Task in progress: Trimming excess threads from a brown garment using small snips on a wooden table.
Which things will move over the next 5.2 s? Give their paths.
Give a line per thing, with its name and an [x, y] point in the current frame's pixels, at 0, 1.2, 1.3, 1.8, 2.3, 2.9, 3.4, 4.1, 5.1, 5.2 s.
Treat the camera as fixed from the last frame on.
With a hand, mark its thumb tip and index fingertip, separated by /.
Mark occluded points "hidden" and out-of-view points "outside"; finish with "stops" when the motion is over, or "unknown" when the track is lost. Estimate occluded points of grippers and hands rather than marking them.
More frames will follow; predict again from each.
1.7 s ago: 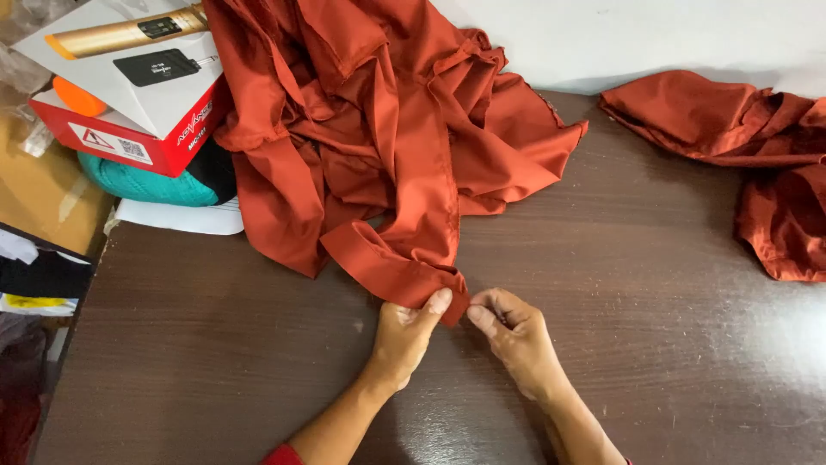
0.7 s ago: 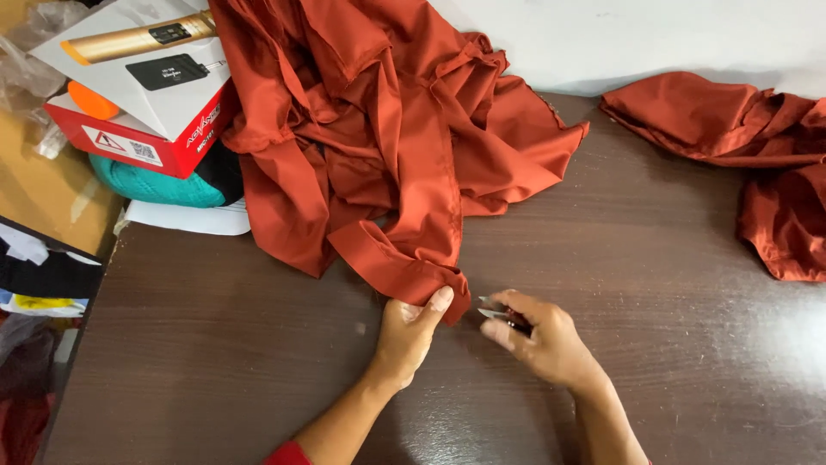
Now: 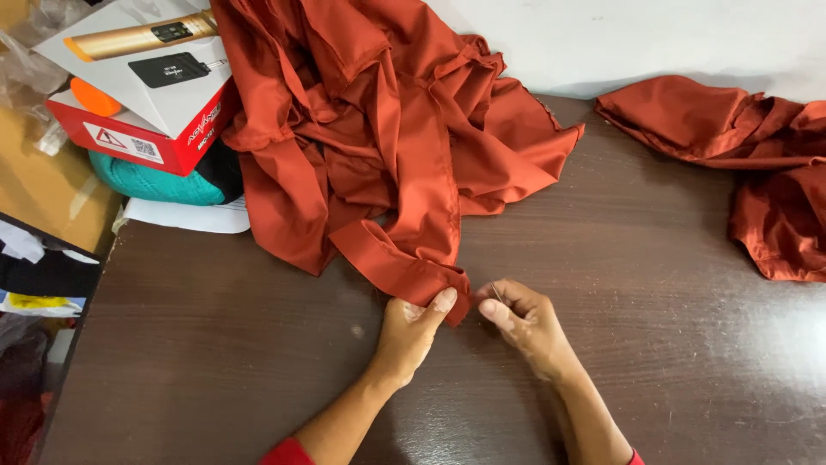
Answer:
small metal thread snips: [499, 298] [518, 290] [513, 292] [502, 304] [490, 308] [474, 314] [477, 313] [477, 294] [496, 288] [493, 292]
left hand: [453, 290]/[435, 313] [496, 345]/[473, 328] [480, 326]/[476, 295] [421, 279]/[420, 298] [399, 260]/[410, 274] [422, 268]/[414, 299] [445, 287]/[452, 297] [430, 278]/[411, 305] [446, 290]/[423, 318] [453, 297]/[459, 305]
right hand: [483, 303]/[475, 303] [487, 291]/[492, 304] [484, 295]/[486, 306] [486, 291]/[471, 286] [448, 460]/[413, 441] [446, 309]/[446, 311] [463, 287]/[459, 280] [464, 303]/[472, 290] [473, 294]/[483, 298] [468, 297]/[473, 292]

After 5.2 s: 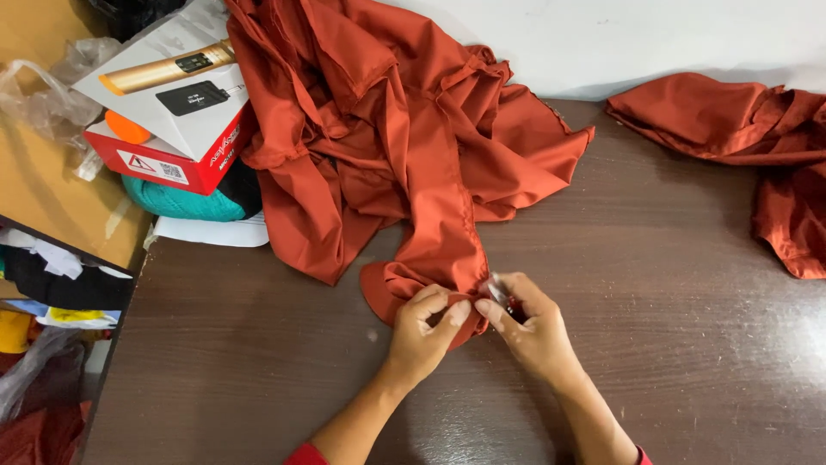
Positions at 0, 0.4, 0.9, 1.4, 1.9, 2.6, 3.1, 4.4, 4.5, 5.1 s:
small metal thread snips: [505, 298] [513, 302] [509, 323] [508, 317] [505, 316] [502, 321] [503, 317] [575, 280] [546, 286] [490, 299]
left hand: [464, 304]/[471, 312] [476, 314]/[484, 314] [483, 323]/[482, 326] [482, 326]/[472, 332] [464, 306]/[469, 299] [465, 308]/[472, 301] [472, 315]/[463, 314] [435, 279]/[436, 272] [436, 278]/[437, 268] [413, 283]/[417, 277]
right hand: [480, 304]/[485, 299] [504, 316]/[490, 281] [501, 332]/[481, 304] [500, 322]/[483, 302] [491, 330]/[488, 309] [489, 330]/[487, 313] [470, 315]/[470, 305] [534, 284]/[550, 305] [507, 289]/[505, 288] [460, 300]/[459, 301]

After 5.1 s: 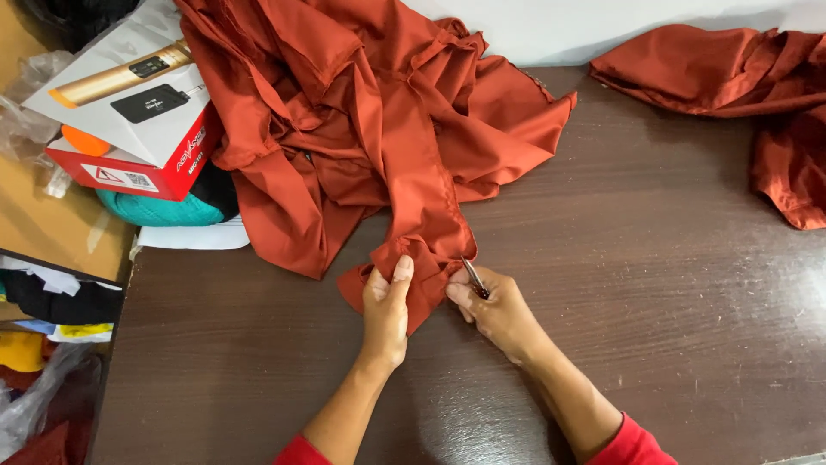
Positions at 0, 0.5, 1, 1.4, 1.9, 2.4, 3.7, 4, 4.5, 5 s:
small metal thread snips: [476, 280] [488, 374] [469, 336] [507, 275] [499, 283] [495, 294] [540, 256] [528, 268] [532, 272] [537, 271]
left hand: [402, 270]/[406, 264] [386, 254]/[399, 251] [395, 266]/[400, 261] [402, 275]/[418, 267] [421, 278]/[442, 268] [452, 292]/[473, 296] [396, 278]/[378, 255] [432, 289]/[447, 298] [404, 266]/[422, 256] [395, 264]/[419, 288]
right hand: [446, 283]/[446, 285] [463, 409]/[502, 389] [442, 358]/[434, 356] [468, 276]/[465, 276] [460, 279]/[458, 277] [469, 283]/[467, 281] [504, 252]/[516, 260] [488, 260]/[505, 273] [508, 251]/[525, 266] [521, 243]/[530, 251]

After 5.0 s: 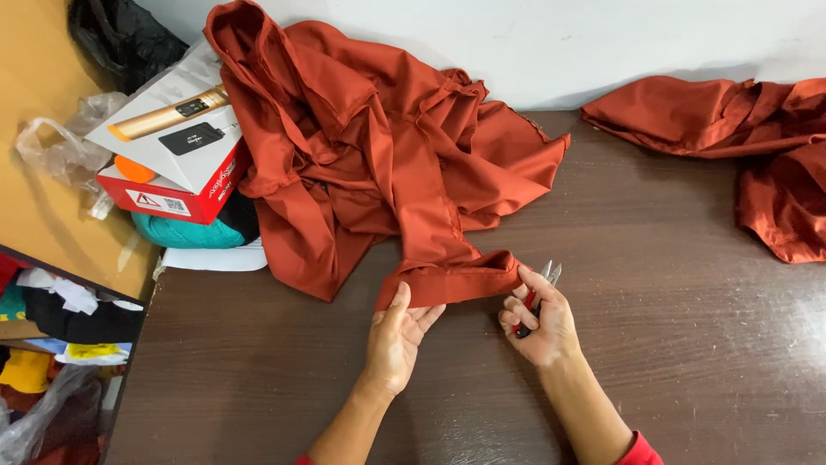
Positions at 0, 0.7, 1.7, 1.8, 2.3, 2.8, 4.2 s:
small metal thread snips: [536, 296] [539, 284] [517, 295] [501, 317] [510, 315] [535, 300] [558, 264]
left hand: [403, 286]/[424, 309] [439, 310]/[438, 329] [405, 290]/[425, 292] [416, 294]/[430, 283] [443, 315]/[438, 296] [463, 335]/[451, 308] [462, 326]/[450, 347]
right hand: [520, 270]/[529, 277] [505, 278]/[509, 255] [483, 306]/[492, 306] [468, 331]/[476, 331] [476, 313]/[474, 308] [495, 299]/[502, 309] [524, 261]/[527, 267]

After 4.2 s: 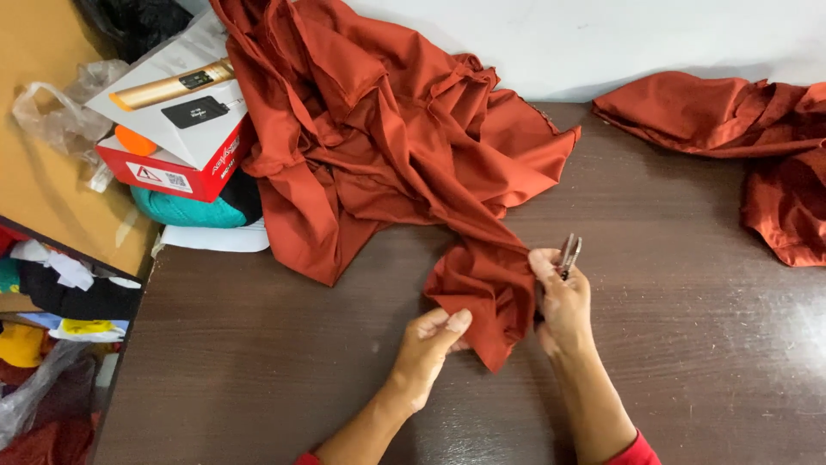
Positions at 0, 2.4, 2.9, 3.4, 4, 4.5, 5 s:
rust-brown garment: [400, 160] [403, 173] [407, 171] [408, 175] [413, 184] [410, 161] [409, 163]
small metal thread snips: [567, 258] [491, 288] [493, 288] [495, 287] [492, 292] [472, 328] [459, 336]
right hand: [532, 254]/[534, 260] [465, 292]/[458, 283] [466, 295]/[458, 292] [467, 293]/[463, 289] [467, 296]/[464, 296] [449, 334]/[453, 318] [446, 334]/[447, 325]

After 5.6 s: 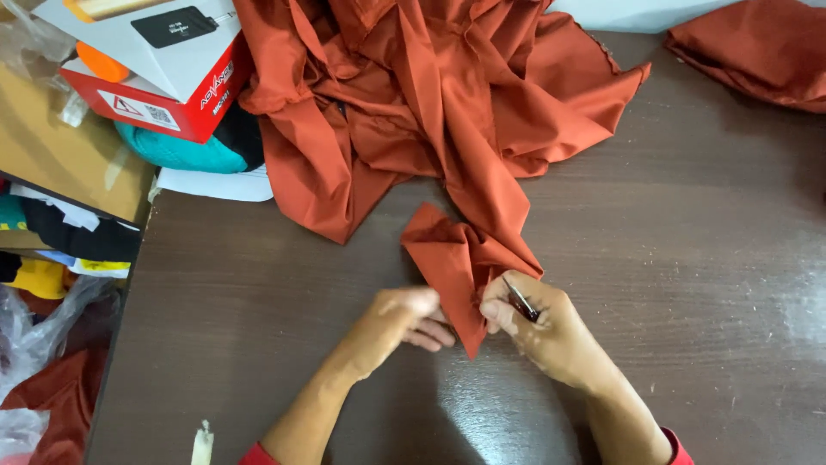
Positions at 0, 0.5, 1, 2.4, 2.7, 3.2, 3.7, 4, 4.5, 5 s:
small metal thread snips: [521, 301] [473, 385] [486, 305] [479, 433] [521, 287] [510, 300] [506, 341] [486, 367] [473, 297] [468, 294]
left hand: [436, 291]/[461, 312] [406, 259]/[406, 285] [418, 271]/[417, 297] [411, 264]/[414, 280] [407, 260]/[418, 263] [391, 256]/[409, 252] [430, 277]/[451, 291] [414, 267]/[443, 289] [407, 266]/[444, 273] [408, 268]/[450, 262]
right hand: [484, 305]/[491, 321] [462, 414]/[453, 376] [470, 313]/[474, 289] [472, 433]/[486, 421] [489, 283]/[502, 301] [478, 303]/[470, 300] [473, 355]/[478, 362] [468, 396]/[463, 368] [463, 297]/[481, 288] [461, 296]/[476, 287]

